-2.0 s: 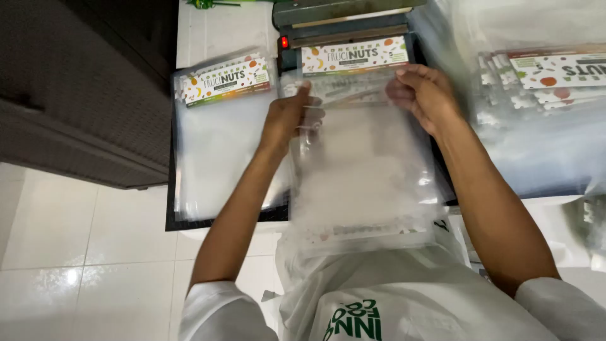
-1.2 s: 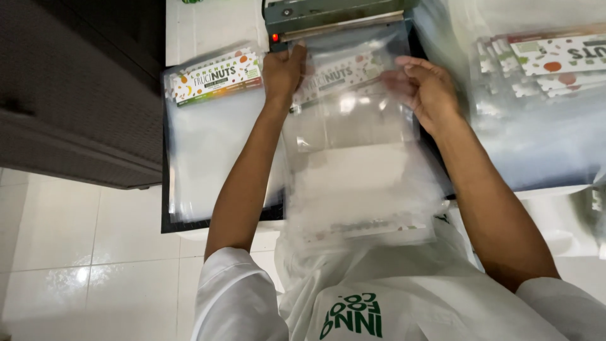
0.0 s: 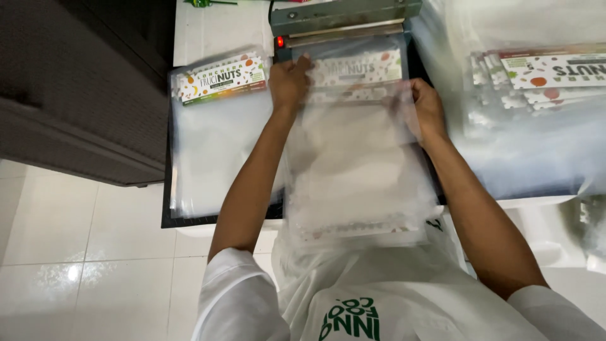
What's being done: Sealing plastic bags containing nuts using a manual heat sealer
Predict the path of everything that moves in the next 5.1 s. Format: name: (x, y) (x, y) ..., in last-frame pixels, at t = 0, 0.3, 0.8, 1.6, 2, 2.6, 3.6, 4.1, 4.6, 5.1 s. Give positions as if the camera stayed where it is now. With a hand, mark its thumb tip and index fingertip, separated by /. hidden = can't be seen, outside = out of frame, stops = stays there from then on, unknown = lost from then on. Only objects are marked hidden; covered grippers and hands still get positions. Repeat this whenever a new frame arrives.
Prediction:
clear FruciNuts plastic bag: (352, 102) (290, 118) (229, 131) (229, 131) (229, 131) (229, 131) hidden hidden hidden hidden
clear FruciNuts plastic bag: (360, 137) (360, 136) (365, 125) (353, 108) (352, 104) (351, 107) (236, 131) stops
clear FruciNuts plastic bag: hidden hidden hidden (352, 151) (352, 151) (362, 143) (364, 129) (358, 123) (357, 110) (356, 104)
left hand: (306, 53)/(312, 72) (246, 94)/(234, 100) (287, 92)/(276, 93) (309, 49)/(301, 70) (308, 46)/(299, 69) (310, 46)/(310, 59) (206, 121)/(170, 120) (308, 79)/(315, 100) (309, 54)/(316, 70) (306, 48)/(311, 66)
right hand: (384, 99)/(395, 91) (398, 89)/(396, 83) (408, 84)/(412, 62) (401, 81)/(401, 66) (408, 89)/(397, 64) (386, 96)/(404, 93) (403, 78)/(406, 78) (400, 65)/(399, 64) (405, 74)/(407, 58) (417, 79)/(411, 49)

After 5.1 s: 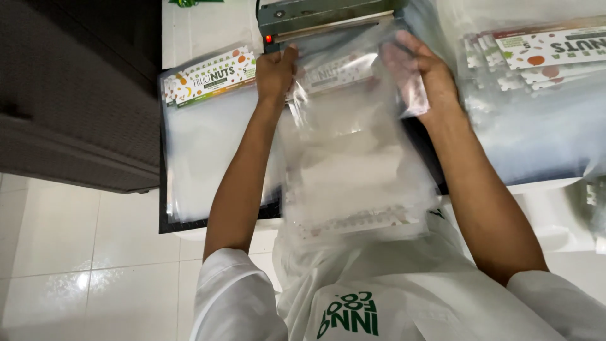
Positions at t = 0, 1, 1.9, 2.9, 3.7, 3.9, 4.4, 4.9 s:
clear FruciNuts plastic bag: (347, 99) (348, 101) (222, 134) (222, 134) (222, 134) (222, 134) (222, 134) hidden
clear FruciNuts plastic bag: (347, 140) (354, 135) (351, 120) (346, 100) (348, 100) (347, 101) (317, 109) (223, 136)
clear FruciNuts plastic bag: hidden hidden hidden (349, 136) (354, 133) (357, 129) (357, 126) (356, 112)
left hand: (293, 45)/(300, 63) (293, 53)/(301, 68) (273, 80)/(268, 79) (302, 49)/(290, 71) (298, 48)/(304, 64) (298, 48)/(304, 63) (270, 83)/(270, 91) (247, 104)/(225, 99)
right hand: (408, 69)/(400, 39) (386, 76)/(397, 89) (399, 66)/(394, 63) (393, 60)/(389, 55) (388, 85)/(397, 77) (400, 84)/(392, 78) (401, 76)/(399, 75) (404, 64)/(400, 61)

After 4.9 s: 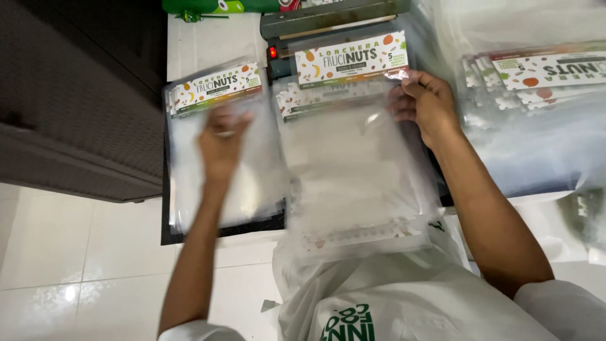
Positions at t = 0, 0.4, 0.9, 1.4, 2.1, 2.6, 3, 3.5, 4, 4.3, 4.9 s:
clear FruciNuts plastic bag: (360, 128) (359, 127) (353, 121) (351, 118) (350, 117) (347, 122) (233, 146) (228, 156) stops
clear FruciNuts plastic bag: hidden hidden (355, 157) (355, 157) (363, 144) (361, 147) (365, 136) (358, 142) (359, 139) (355, 125) (355, 125)
left hand: (252, 117)/(230, 112) (319, 93)/(321, 103) (299, 77)/(303, 87) (302, 71)/(303, 78) (299, 71)/(300, 78) (298, 81)/(297, 88) (199, 144)/(198, 153) (296, 93)/(295, 103) (318, 95)/(321, 108) (314, 87)/(316, 99) (312, 83)/(314, 97)
right hand: (406, 83)/(401, 79) (395, 70)/(390, 69) (394, 76)/(395, 68) (391, 103)/(396, 75) (396, 94)/(398, 94) (400, 98)/(400, 97) (403, 90)/(401, 94) (395, 80)/(390, 82) (394, 73)/(390, 78) (392, 76)/(389, 83) (402, 64)/(394, 68)

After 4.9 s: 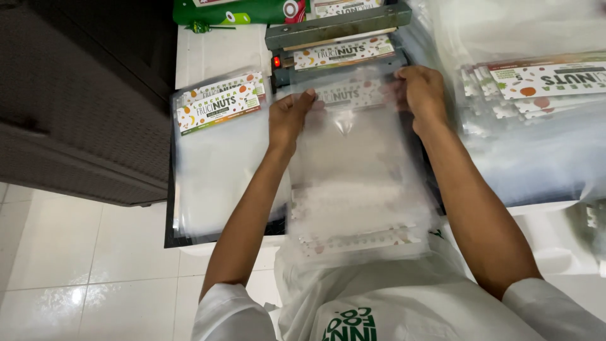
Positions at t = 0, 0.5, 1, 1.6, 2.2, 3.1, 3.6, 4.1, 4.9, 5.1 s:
clear FruciNuts plastic bag: (355, 131) (353, 121) (352, 121) (352, 116) (351, 119) (235, 151) stops
clear FruciNuts plastic bag: (355, 163) (355, 163) (355, 163) (355, 163) (363, 155) (364, 135) (351, 133) (347, 116) stops
clear FruciNuts plastic bag: hidden hidden hidden hidden hidden hidden hidden (353, 157) (359, 151) (361, 146)
left hand: (313, 90)/(315, 103) (310, 77)/(314, 86) (310, 76)/(313, 87) (305, 68)/(309, 80) (306, 74)/(311, 83) (212, 146)/(187, 156) (299, 97)/(309, 112) (301, 70)/(302, 90) (302, 68)/(308, 79) (303, 68)/(308, 77)
right hand: (402, 72)/(395, 76) (393, 64)/(388, 69) (391, 66)/(385, 72) (401, 70)/(392, 47) (395, 100)/(397, 108) (400, 85)/(398, 91) (390, 81)/(389, 83) (392, 73)/(385, 74) (384, 101)/(396, 101) (399, 97)/(391, 98)

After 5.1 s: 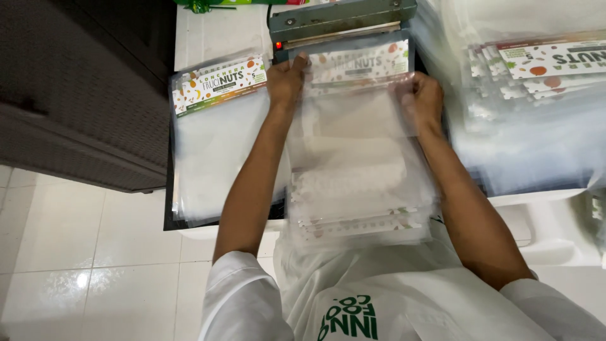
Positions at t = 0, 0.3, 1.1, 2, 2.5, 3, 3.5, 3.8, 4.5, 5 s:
clear FruciNuts plastic bag: (352, 104) (353, 108) (231, 138) (231, 138) (231, 138) (231, 138) (231, 138) hidden hidden hidden
clear FruciNuts plastic bag: (363, 134) (364, 135) (363, 129) (351, 103) (352, 101) (353, 105) (302, 119) (234, 137) stops
clear FruciNuts plastic bag: hidden hidden hidden (354, 148) (354, 148) (362, 141) (364, 141) (368, 132) (354, 117) (353, 103)
left hand: (304, 53)/(309, 63) (304, 69)/(307, 77) (288, 93)/(275, 98) (307, 48)/(308, 65) (307, 49)/(310, 65) (307, 52)/(306, 72) (257, 96)/(258, 98) (203, 125)/(156, 121) (308, 73)/(311, 82) (305, 52)/(302, 76)
right hand: (402, 84)/(395, 85) (394, 86)/(406, 79) (405, 79)/(403, 77) (397, 63)/(390, 61) (412, 72)/(394, 64) (403, 94)/(402, 94) (401, 92)/(400, 88) (408, 76)/(403, 74) (396, 67)/(393, 71) (399, 58)/(394, 53)

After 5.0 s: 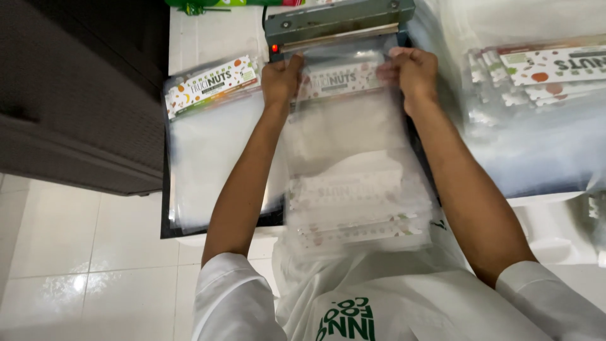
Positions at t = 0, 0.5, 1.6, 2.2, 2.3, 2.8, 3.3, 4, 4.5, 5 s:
clear FruciNuts plastic bag: (350, 106) (350, 111) (230, 143) (227, 143) (227, 143) (227, 143) (227, 143) (227, 143) (227, 143) hidden
clear FruciNuts plastic bag: (350, 150) (350, 150) (360, 138) (351, 118) (352, 112) (349, 106) (350, 106) (348, 110) (316, 117) (226, 140)
clear FruciNuts plastic bag: hidden hidden hidden hidden (350, 149) (350, 149) (350, 149) (360, 142) (362, 140) (357, 129)
left hand: (301, 54)/(298, 79) (301, 54)/(303, 72) (196, 128)/(176, 138) (305, 76)/(305, 87) (307, 67)/(307, 82) (300, 49)/(293, 74) (300, 49)/(303, 62) (300, 52)/(300, 69) (267, 89)/(265, 99) (261, 102)/(252, 100)
right hand: (396, 60)/(391, 55) (400, 96)/(396, 91) (394, 80)/(392, 76) (396, 63)/(393, 66) (395, 63)/(393, 64) (393, 53)/(388, 52) (400, 73)/(397, 82) (401, 89)/(400, 81) (402, 80)/(405, 80) (401, 65)/(397, 69)

